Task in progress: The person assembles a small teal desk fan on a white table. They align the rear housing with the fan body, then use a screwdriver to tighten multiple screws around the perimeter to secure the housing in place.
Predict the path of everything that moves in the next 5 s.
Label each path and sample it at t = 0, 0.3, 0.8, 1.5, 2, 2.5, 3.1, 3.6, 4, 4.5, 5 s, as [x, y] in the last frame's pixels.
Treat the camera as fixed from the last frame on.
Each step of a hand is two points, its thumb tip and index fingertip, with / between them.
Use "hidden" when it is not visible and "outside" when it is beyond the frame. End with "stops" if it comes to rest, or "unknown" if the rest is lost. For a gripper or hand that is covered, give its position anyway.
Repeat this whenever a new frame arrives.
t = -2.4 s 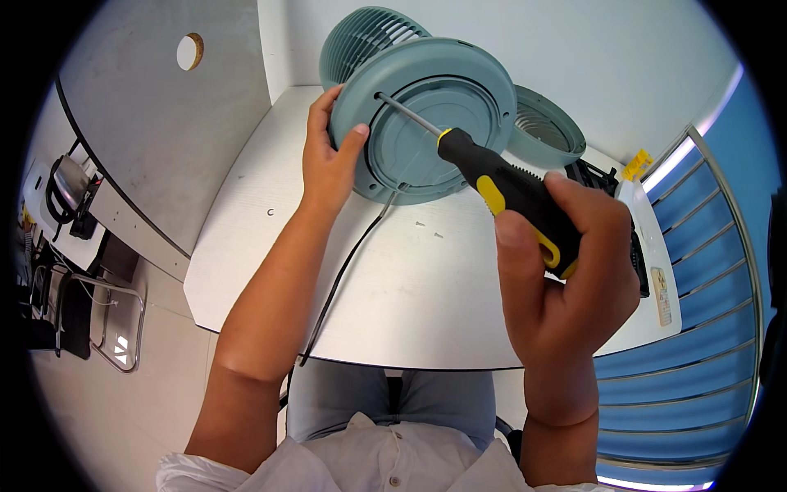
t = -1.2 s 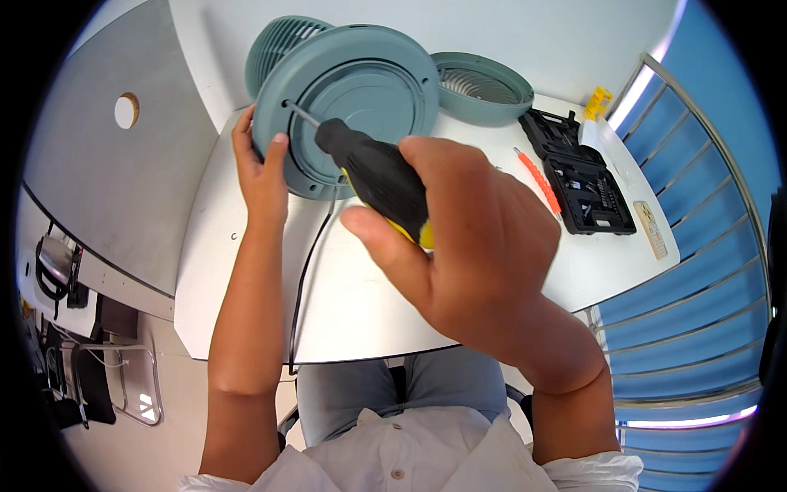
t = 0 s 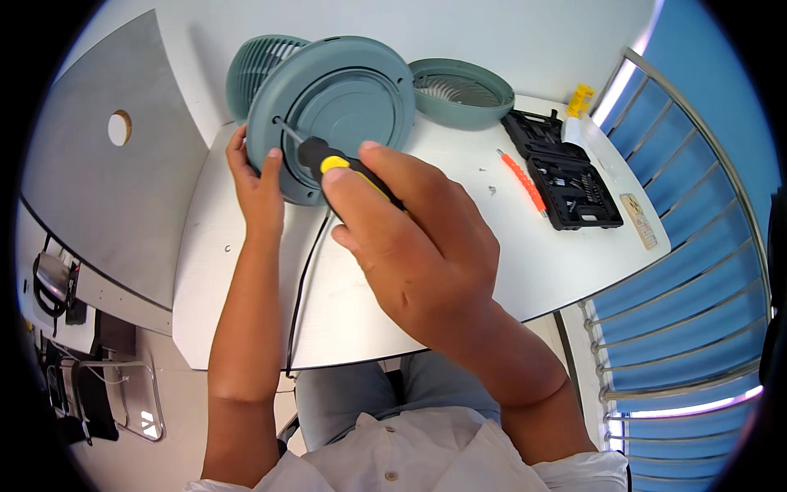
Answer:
teal desk fan: [325, 111] [326, 111] [322, 110] [328, 110] [323, 110] [320, 113] [321, 111] [319, 113] [319, 113] [319, 115] [309, 115]
black and yellow screwdriver: [332, 166] [367, 172] [361, 165] [358, 176] [342, 174] [343, 172] [341, 170] [363, 163] [349, 175] [362, 185] [351, 156]
right hand: [348, 229]/[349, 181] [369, 205]/[416, 161] [381, 224]/[412, 166] [361, 222]/[408, 178] [373, 235]/[372, 196] [369, 214]/[378, 175] [393, 238]/[380, 179] [385, 207]/[422, 167] [393, 235]/[388, 175] [366, 225]/[410, 168] [370, 196]/[422, 160]

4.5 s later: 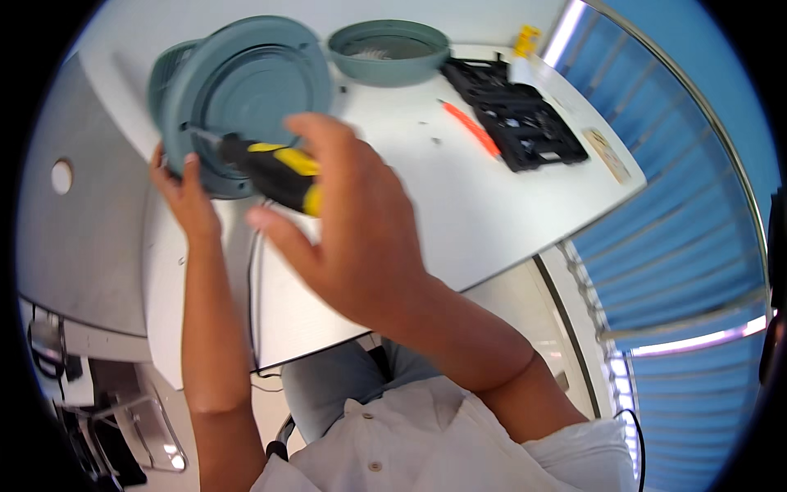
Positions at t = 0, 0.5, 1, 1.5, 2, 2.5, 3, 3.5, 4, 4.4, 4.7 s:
teal desk fan: [243, 102] [232, 105] [240, 98] [239, 95] [219, 99] stops
black and yellow screwdriver: [258, 162] [238, 136] [263, 136] [290, 123] [297, 128] [307, 124] [312, 128] [305, 128] [308, 126] [300, 130] [305, 133]
left hand: [195, 149]/[170, 138] [202, 146]/[176, 135] [215, 144]/[185, 133] [221, 147]/[196, 135] [232, 144]/[201, 130] [237, 143]/[203, 133] [241, 143]/[205, 137] stops
right hand: [276, 205]/[304, 130] [265, 172]/[316, 118] [310, 186]/[299, 125] [332, 148]/[355, 123] [344, 165]/[332, 114] [336, 139]/[354, 127] [333, 157]/[356, 140] [344, 163]/[340, 118] [332, 131]/[349, 136] [335, 158]/[332, 121] [331, 155]/[343, 127]

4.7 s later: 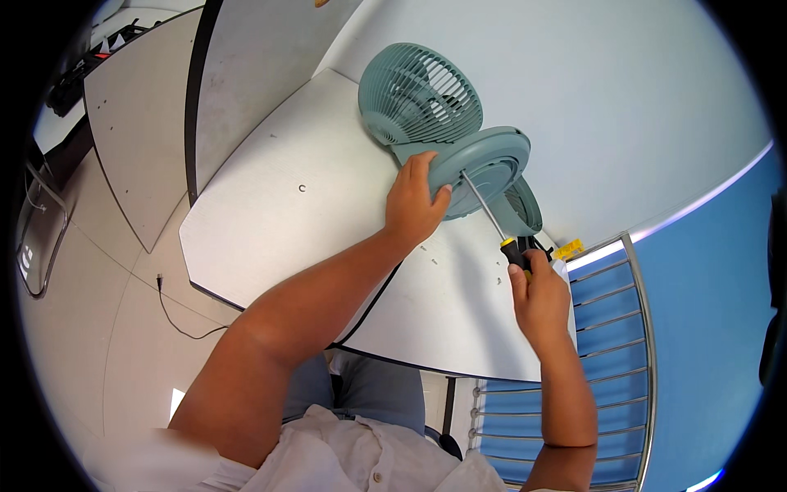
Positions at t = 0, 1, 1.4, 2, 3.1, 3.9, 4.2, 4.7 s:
teal desk fan: [450, 134] [449, 134] [451, 133] [459, 147] [469, 175] [493, 176] stops
black and yellow screwdriver: [508, 242] [507, 242] [503, 247] [535, 268] [472, 254] [485, 249] [511, 243] [502, 246]
small silver screw: [423, 247] [423, 247] [423, 247] [423, 247] [423, 247] [423, 247] [428, 237] [436, 218]
left hand: [445, 188]/[433, 155] [443, 186]/[428, 154] [442, 186]/[427, 154] [421, 175]/[408, 136] [399, 142]/[390, 101] [422, 156]/[426, 125] [426, 246]/[435, 241] [439, 213]/[436, 213]
right hand: [513, 268]/[527, 261] [514, 266]/[523, 257] [525, 256]/[500, 267] [545, 296]/[539, 282] [486, 275]/[484, 268] [495, 271]/[494, 263] [513, 266]/[511, 259] [507, 269]/[506, 261]

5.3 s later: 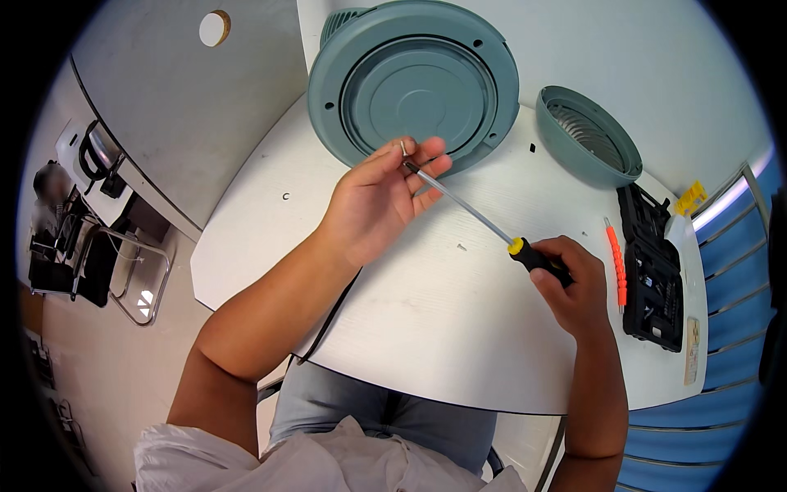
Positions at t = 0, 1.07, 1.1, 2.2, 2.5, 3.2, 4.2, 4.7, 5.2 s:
teal desk fan: [413, 89] [413, 89] [413, 89] [413, 89] [413, 89] [392, 91] [368, 90] [418, 94] [363, 89]
black and yellow screwdriver: [507, 240] [509, 237] [509, 238] [516, 225] [588, 188] [575, 188] [562, 192] [578, 188] [566, 194]
small silver screw: [403, 148] [402, 147] [402, 147] [426, 107] [571, 67] [550, 65] [526, 65] [556, 65] [532, 61]
left hand: [396, 144]/[409, 148] [394, 142]/[408, 149] [394, 142]/[409, 149] [378, 133]/[394, 111] [480, 43]/outside [397, 48]/[379, 15] [286, 108]/[270, 101] [441, 58]/[451, 20] [357, 62]/[361, 25]
right hand: [535, 274]/[536, 253] [536, 273]/[538, 253] [536, 273]/[539, 253] [548, 260]/[536, 249] [590, 230]/[580, 215] [581, 229]/[572, 215] [571, 236]/[562, 221] [581, 231]/[572, 216] [574, 237]/[564, 222]

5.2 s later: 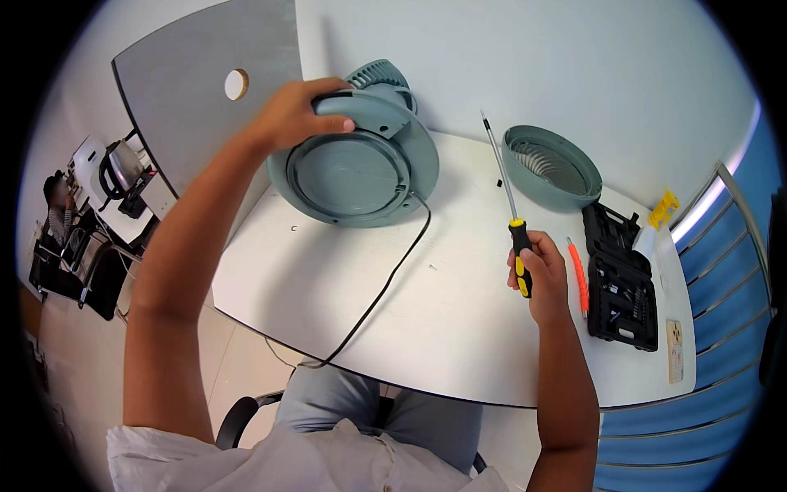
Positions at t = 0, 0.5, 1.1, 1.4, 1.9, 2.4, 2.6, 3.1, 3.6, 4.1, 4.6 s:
teal desk fan: [354, 148] [385, 142] [383, 153] [391, 145] [412, 152] [440, 162] [441, 163] [443, 161] [443, 161] [437, 159] [434, 159]
black and yellow screwdriver: [515, 218] [523, 220] [451, 263] [481, 248] [517, 227] [513, 274] [514, 261] [520, 249] [518, 239] [508, 225] [507, 225]
small silver screw: [482, 114] [498, 110] [381, 152] [428, 107] [497, 96] [486, 160] [487, 150] [494, 149] [492, 146] hidden hidden
left hand: [350, 128]/[353, 95] [348, 161]/[327, 133] [340, 164]/[325, 140] [355, 181]/[336, 148] [397, 138]/[388, 111] [408, 126]/[402, 90] [409, 125]/[407, 82] [411, 123]/[406, 82] [410, 124]/[409, 85] [417, 127]/[417, 90] [415, 128]/[413, 93]
right hand: [523, 252]/[516, 241] [528, 260]/[520, 242] [472, 300]/[456, 289] [494, 289]/[478, 271] [523, 270]/[512, 248] [514, 322]/[530, 289] [513, 311]/[532, 281] [526, 300]/[537, 268] [522, 290]/[535, 261] [505, 276]/[528, 247] [502, 283]/[531, 252]

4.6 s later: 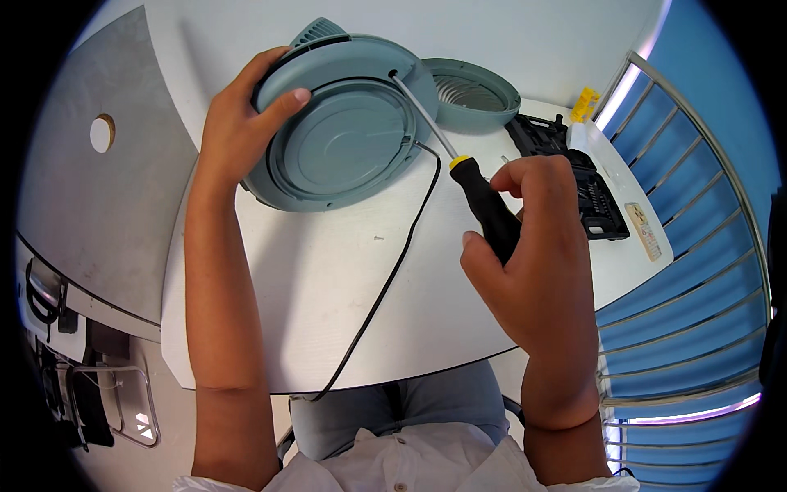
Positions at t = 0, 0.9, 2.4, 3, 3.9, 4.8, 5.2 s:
black and yellow screwdriver: [461, 164] [479, 161] [487, 154] [498, 138] [489, 158] [478, 150] [478, 148]
right hand: [479, 231]/[503, 186] [511, 235]/[520, 192] [546, 220]/[548, 201] [550, 211]/[573, 174] [507, 243]/[553, 179] [494, 239]/[547, 191] [496, 243]/[548, 195]

